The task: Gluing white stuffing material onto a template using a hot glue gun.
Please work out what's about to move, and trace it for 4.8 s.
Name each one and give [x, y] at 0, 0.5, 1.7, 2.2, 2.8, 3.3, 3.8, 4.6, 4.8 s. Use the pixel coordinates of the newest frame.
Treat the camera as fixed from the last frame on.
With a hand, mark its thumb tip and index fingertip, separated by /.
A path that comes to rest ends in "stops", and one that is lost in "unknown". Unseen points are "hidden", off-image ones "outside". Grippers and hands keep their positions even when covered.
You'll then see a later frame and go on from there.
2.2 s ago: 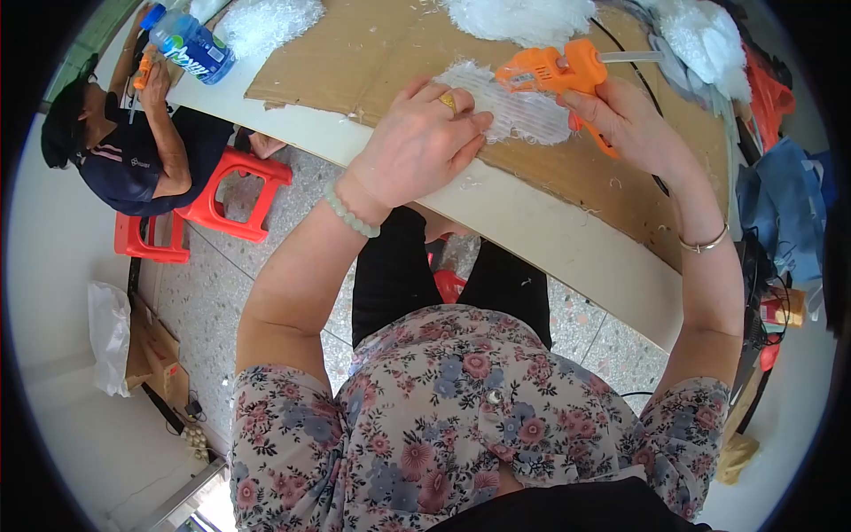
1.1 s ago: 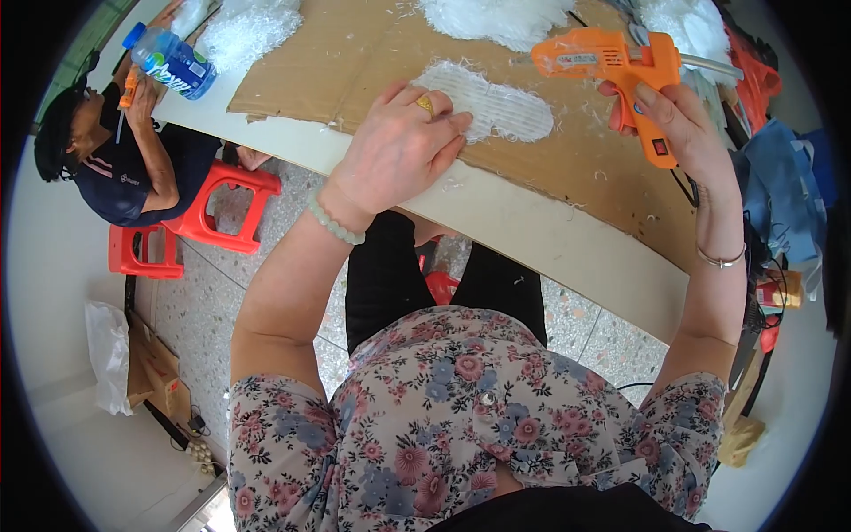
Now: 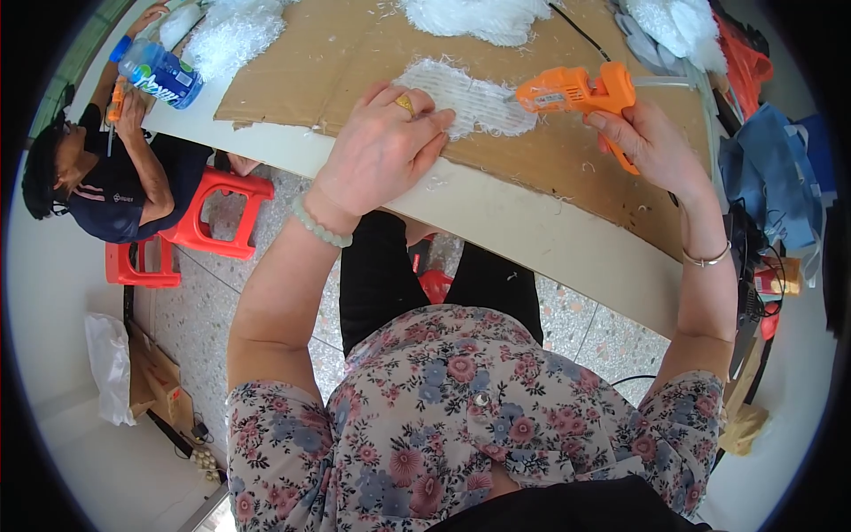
orange hot glue gun: [589, 96] [561, 80] [542, 71] [562, 72] [627, 51] [596, 60] [566, 71] stops
right hand: [591, 116]/[598, 131] [564, 104]/[575, 112] [549, 96]/[553, 92] [564, 97]/[566, 93] [645, 49]/[585, 45] [587, 72]/[566, 55] [547, 84]/[531, 70] [544, 87]/[530, 73] [543, 89]/[530, 77]

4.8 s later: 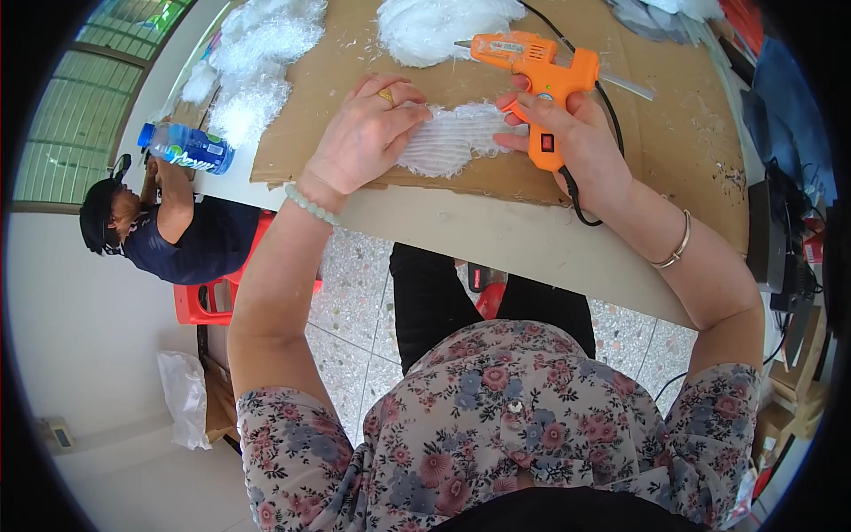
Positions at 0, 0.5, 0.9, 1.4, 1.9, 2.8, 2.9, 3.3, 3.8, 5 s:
orange hot glue gun: [545, 74] [539, 76] [538, 78] [538, 80] [543, 71] [555, 63] [555, 63] [557, 50] [535, 54] [529, 58]
white ribbed template with fuzzy edges: [449, 137] [445, 141] [445, 140] [447, 138] [450, 135] [468, 132] [478, 129] [480, 132] [467, 136] [444, 135]
left hand: [411, 123]/[425, 114] [404, 136]/[413, 125] [380, 154]/[412, 133] [402, 127]/[428, 100] [405, 119]/[427, 102] [437, 112]/[468, 97] [449, 112]/[479, 97] [461, 134]/[490, 123] [439, 137]/[463, 128] [385, 121]/[403, 114]
right hand: [523, 95]/[512, 84] [519, 98]/[506, 89] [517, 100]/[506, 91] [514, 101]/[504, 92] [520, 91]/[509, 81] [533, 81]/[522, 74] [532, 81]/[525, 74] [533, 68]/[524, 63] [511, 77]/[505, 70] [507, 85]/[504, 78]

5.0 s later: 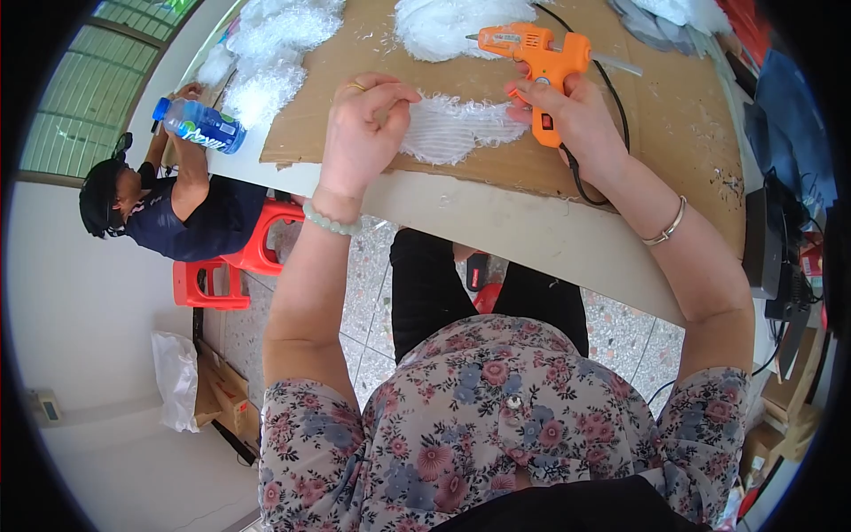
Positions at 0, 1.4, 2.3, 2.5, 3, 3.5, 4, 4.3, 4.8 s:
orange hot glue gun: [544, 61] [499, 83] [495, 92] [494, 97] [519, 94] [551, 65] [550, 73] stops
left hand: [401, 111]/[419, 105] [397, 135]/[390, 123] [401, 142]/[399, 123] [399, 141]/[399, 124] [395, 134]/[401, 125] [416, 118]/[424, 116] [416, 107]/[427, 104] [368, 105]/[378, 95] [430, 127]/[422, 121]
right hand: [521, 84]/[519, 79] [501, 123]/[508, 114] [499, 132]/[512, 127] [500, 135]/[509, 130] [525, 142]/[517, 126] [552, 90]/[536, 76] [540, 94]/[524, 86] stops

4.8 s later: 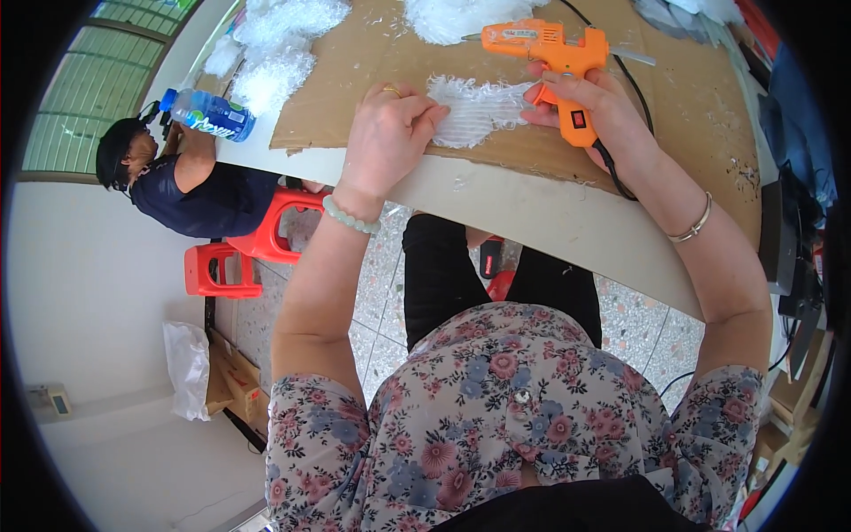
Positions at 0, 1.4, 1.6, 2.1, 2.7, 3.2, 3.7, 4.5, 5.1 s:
orange hot glue gun: [558, 57] [514, 105] [520, 106] [539, 111] [567, 82] [560, 46] [555, 47] stops
white ribbed template with fuzzy edges: [475, 110] [456, 104] [452, 102] [467, 107] [467, 107] [467, 107] [477, 101] stops
left hand: [439, 110]/[431, 104] [420, 132]/[422, 128] [422, 129]/[423, 127] [423, 127]/[423, 124] [415, 85]/[420, 93] [437, 151]/[428, 140] [418, 124]/[416, 122] [421, 89]/[422, 88] [435, 133]/[439, 127]
right hand: [550, 69]/[535, 64] [518, 144]/[530, 137] [524, 146]/[534, 139] [545, 152]/[542, 140] [570, 121]/[559, 105] [559, 72]/[532, 55] [545, 68]/[527, 55] [541, 72]/[524, 59] [539, 75]/[521, 61]

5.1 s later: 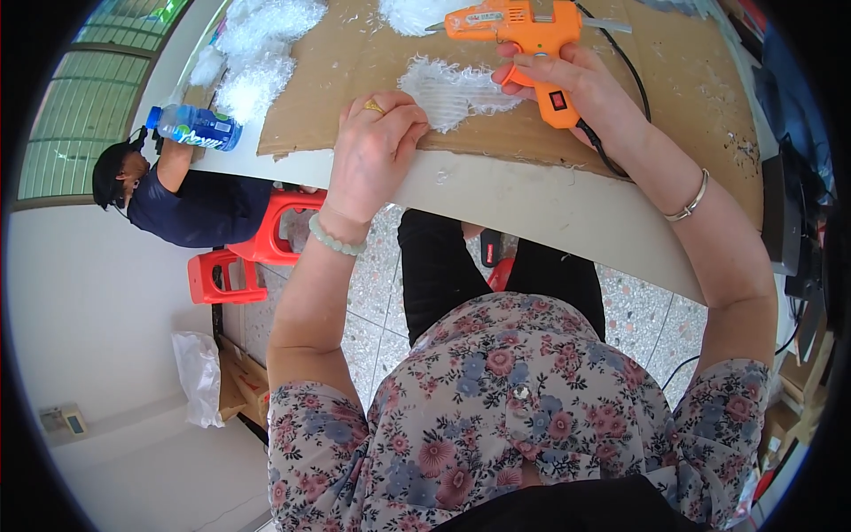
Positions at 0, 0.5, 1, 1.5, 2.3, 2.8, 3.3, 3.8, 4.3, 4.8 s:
orange hot glue gun: [533, 35] [534, 33] [547, 28] [558, 68] [549, 74] [536, 78] [509, 87] [520, 50] [532, 25] [529, 29]
white ribbed template with fuzzy edges: [456, 92] [456, 86] [456, 85] [456, 86] [459, 84] [451, 85] [438, 87] [458, 89] [463, 84] [467, 82]
left hand: [417, 127]/[420, 122] [406, 107]/[400, 92] [428, 126]/[433, 119] [433, 128]/[443, 120] [435, 130]/[443, 120] [434, 137]/[442, 127] [431, 144]/[437, 133] [424, 135]/[430, 126] [430, 86]/[422, 81] [445, 112]/[446, 101]
right hand: [518, 59]/[500, 46] [520, 55]/[503, 43] [537, 46]/[518, 33] [566, 110]/[553, 85] [558, 115]/[552, 100] [544, 122]/[546, 109] [531, 128]/[529, 115] [520, 84]/[517, 82] [519, 51]/[507, 40] [518, 56]/[507, 48]

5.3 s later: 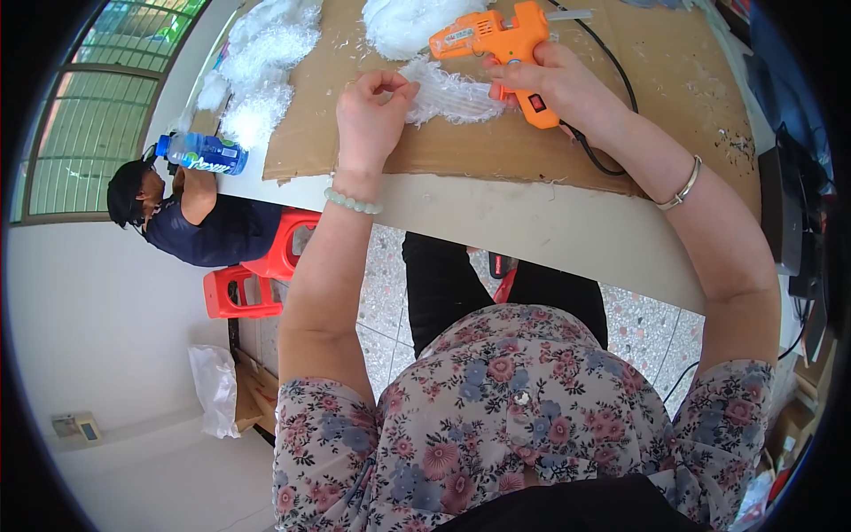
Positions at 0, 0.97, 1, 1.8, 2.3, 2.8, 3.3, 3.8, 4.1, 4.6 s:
orange hot glue gun: [508, 44] [508, 42] [508, 42] [502, 43] [503, 43] [501, 42] [503, 43] [506, 39] [526, 12] [606, 76]
left hand: [409, 88]/[402, 84] [365, 95]/[365, 85] [356, 97]/[355, 87] [356, 81]/[369, 88] [436, 133]/[417, 113] [426, 129]/[414, 118] [383, 89]/[384, 94] [344, 79]/[358, 75] [384, 70]/[396, 72] [434, 70]/[437, 81]
right hand: [497, 72]/[490, 68] [496, 72]/[489, 64] [497, 71]/[490, 63] [494, 72]/[482, 64] [492, 71]/[485, 63] [491, 69]/[481, 65] [490, 65]/[479, 64] [493, 62]/[481, 60] [515, 35]/[502, 27] [606, 124]/[595, 101]

